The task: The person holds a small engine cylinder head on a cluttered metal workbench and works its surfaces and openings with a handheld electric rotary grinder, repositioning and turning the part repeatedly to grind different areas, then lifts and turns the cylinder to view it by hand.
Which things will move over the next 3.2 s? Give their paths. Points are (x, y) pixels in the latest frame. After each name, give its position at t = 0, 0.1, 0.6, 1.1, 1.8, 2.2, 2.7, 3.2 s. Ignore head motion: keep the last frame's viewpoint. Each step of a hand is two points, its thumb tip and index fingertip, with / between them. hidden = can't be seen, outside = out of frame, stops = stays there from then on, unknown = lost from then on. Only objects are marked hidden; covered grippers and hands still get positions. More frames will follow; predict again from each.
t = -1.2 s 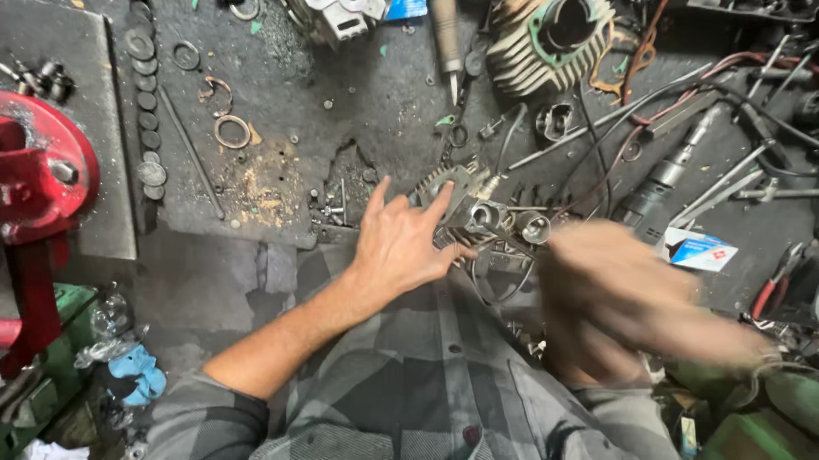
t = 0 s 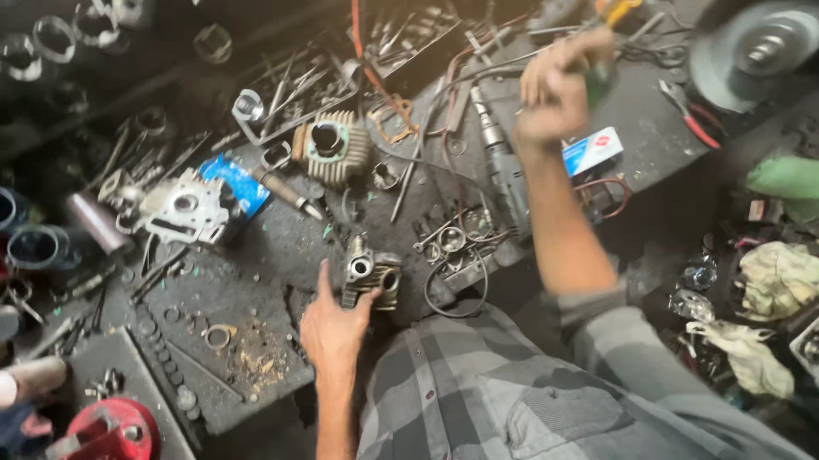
finned metal cylinder head with black lead: (370, 279) (370, 277) (373, 287) (377, 296) (384, 278) (411, 252) (366, 262) (366, 259)
green-handled screwdriver: (594, 84) (587, 50) (504, 100) (496, 97) stops
left hand: (378, 292)/(321, 262) (376, 290)/(310, 267) (369, 318)/(338, 302) (349, 311)/(364, 294) (427, 334)/(347, 337) (450, 366)/(343, 396) (415, 355)/(308, 342) (404, 328)/(358, 347)
right hand: (540, 90)/(547, 73) (555, 57)/(562, 41) (512, 103)/(530, 67) (409, 262)/(388, 253) (464, 293)/(456, 251) (488, 289)/(481, 202) (454, 298)/(451, 247) (482, 270)/(429, 238)

